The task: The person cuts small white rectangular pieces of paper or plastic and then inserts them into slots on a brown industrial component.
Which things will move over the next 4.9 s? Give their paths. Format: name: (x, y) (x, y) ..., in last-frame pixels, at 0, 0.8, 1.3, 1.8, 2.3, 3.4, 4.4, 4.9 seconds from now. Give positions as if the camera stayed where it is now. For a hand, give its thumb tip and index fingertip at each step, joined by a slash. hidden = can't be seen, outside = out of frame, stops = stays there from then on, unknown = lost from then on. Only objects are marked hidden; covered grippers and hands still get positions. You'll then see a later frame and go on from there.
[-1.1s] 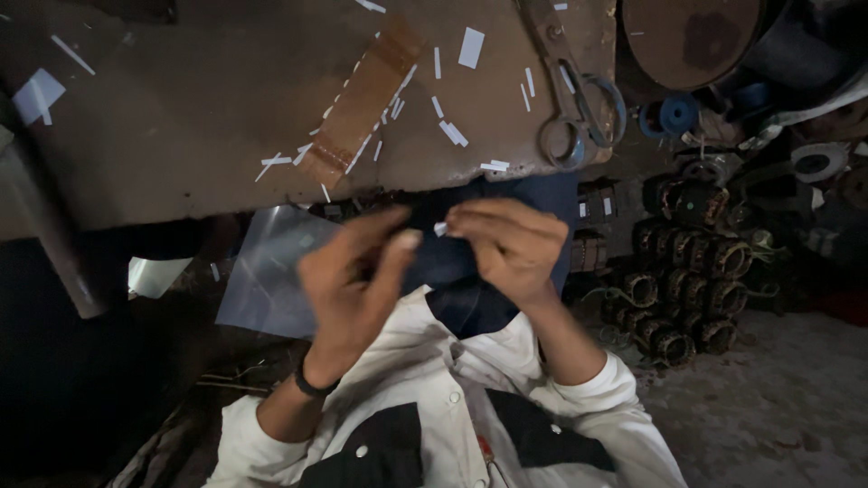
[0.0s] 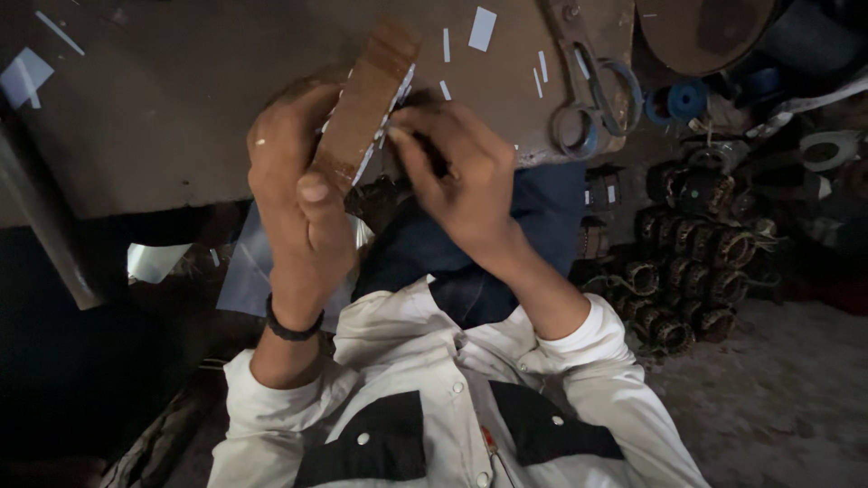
brown slotted stator core: (364, 108) (365, 104) (363, 113) (363, 113) (363, 113) (363, 113) (395, 69) (396, 72)
small white insulation paper piece: (481, 28) (481, 28) (474, 125) (485, 174) (456, 215) (423, 131) (420, 102) hidden
left hand: (313, 177)/(334, 99) (316, 176)/(339, 85) (247, 264)/(216, 190) (441, 229)/(429, 199) (448, 221)/(441, 208) (311, 215)/(299, 163) (356, 130)/(363, 60) (347, 124)/(366, 44)
right hand: (399, 135)/(405, 111) (409, 95)/(451, 62) (472, 156)/(472, 132) (488, 174)/(478, 157) (475, 200)/(479, 196) (439, 137)/(446, 128) (419, 117)/(439, 88) (415, 78)/(463, 63)

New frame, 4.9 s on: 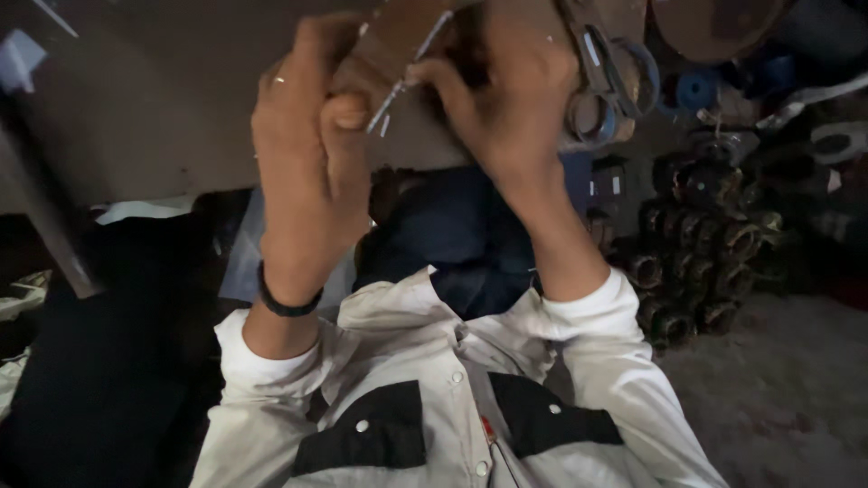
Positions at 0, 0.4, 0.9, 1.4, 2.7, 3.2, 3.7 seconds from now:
brown slotted stator core: (393, 52) (383, 78) (216, 117) (64, 108) hidden hidden hidden
left hand: (339, 101)/(361, 21) (323, 162)/(345, 82) (141, 185)/(180, 156) (59, 154)/(59, 137) (141, 169)/(81, 163) (139, 171)/(76, 175) (136, 175)/(72, 191)
right hand: (414, 62)/(464, 45) (436, 64)/(468, 48) (439, 67)/(459, 57) (436, 74)/(457, 67) unknown

